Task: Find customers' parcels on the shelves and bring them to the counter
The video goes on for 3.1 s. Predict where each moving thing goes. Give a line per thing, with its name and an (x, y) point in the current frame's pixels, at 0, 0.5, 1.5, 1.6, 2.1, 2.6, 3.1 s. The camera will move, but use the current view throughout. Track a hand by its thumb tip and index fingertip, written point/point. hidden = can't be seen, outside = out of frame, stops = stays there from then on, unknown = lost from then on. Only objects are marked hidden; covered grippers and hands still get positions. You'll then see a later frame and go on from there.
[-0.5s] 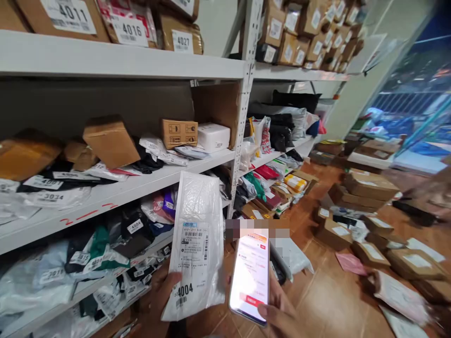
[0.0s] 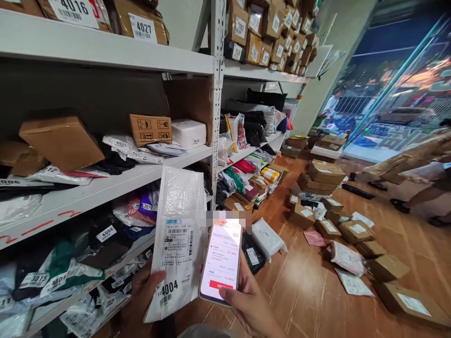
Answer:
smartphone: (221, 260) (220, 260) (221, 262) (220, 264) (224, 265) (226, 271) (260, 280)
narrow white mailer with blue logo, labelled 4004: (179, 241) (179, 242) (179, 243) (179, 244) (185, 248) (209, 253) (247, 249)
right hand: (221, 292)/(228, 240) (220, 289)/(227, 237) (221, 292)/(227, 240) (221, 294)/(228, 241) (227, 302)/(228, 240) (238, 268)/(231, 245) (278, 276)/(260, 258)

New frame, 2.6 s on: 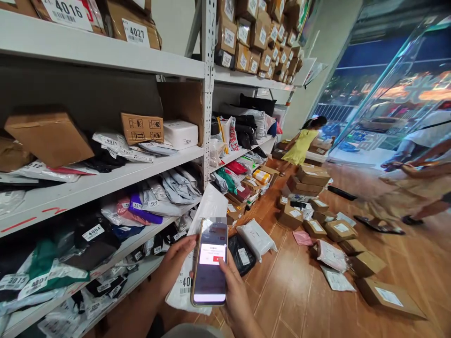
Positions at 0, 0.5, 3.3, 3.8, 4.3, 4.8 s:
smartphone: (211, 262) (242, 270) hidden hidden (284, 159) (312, 156)
narrow white mailer with blue logo, labelled 4004: (195, 246) (232, 241) hidden hidden (279, 158) (302, 154)
wide white bubble mailer with red logo, labelled 4004: hidden hidden (254, 157) (264, 158) (274, 159) (286, 159)
left hand: (195, 239)/(200, 236) (233, 242)/(233, 254) unknown
right hand: (221, 257)/(217, 239) (258, 265)/(244, 251) unknown

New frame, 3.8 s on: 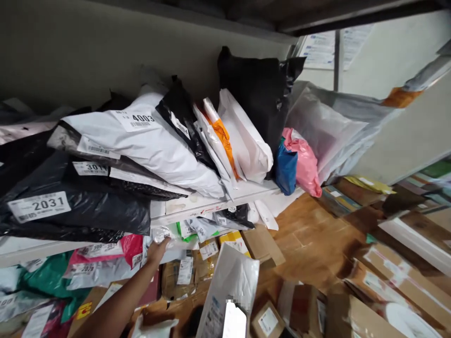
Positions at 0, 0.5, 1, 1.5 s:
smartphone: hidden (226, 324) outside hidden
narrow white mailer with blue logo, labelled 4004: hidden (217, 297) outside hidden
wide white bubble mailer with red logo, labelled 4004: (151, 278) (146, 329) outside outside

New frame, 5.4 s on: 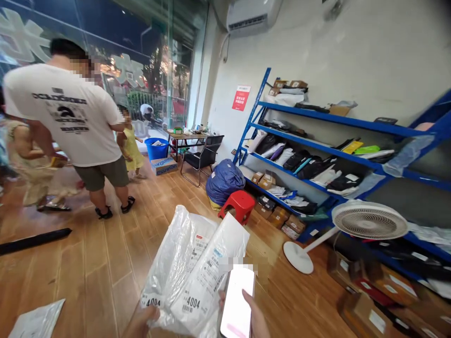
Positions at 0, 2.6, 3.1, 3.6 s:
smartphone: (237, 300) (193, 125) (187, 125) (187, 130)
narrow white mailer with blue logo, labelled 4004: (211, 274) (186, 124) (180, 124) (181, 130)
wide white bubble mailer with red logo, labelled 4004: (176, 263) hidden hidden (175, 131)
right hand: (241, 286)/(225, 294) (193, 123)/(190, 125) (187, 123)/(185, 126) (185, 128)/(185, 132)

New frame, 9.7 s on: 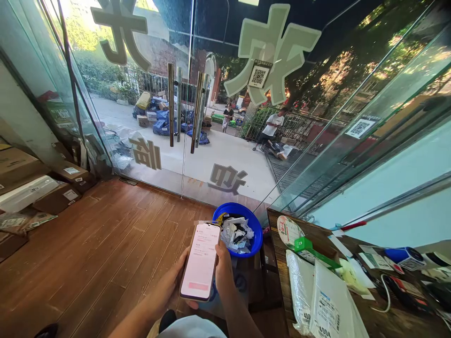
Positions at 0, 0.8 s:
right hand: (214, 243)/(204, 243) (209, 251)/(202, 245)

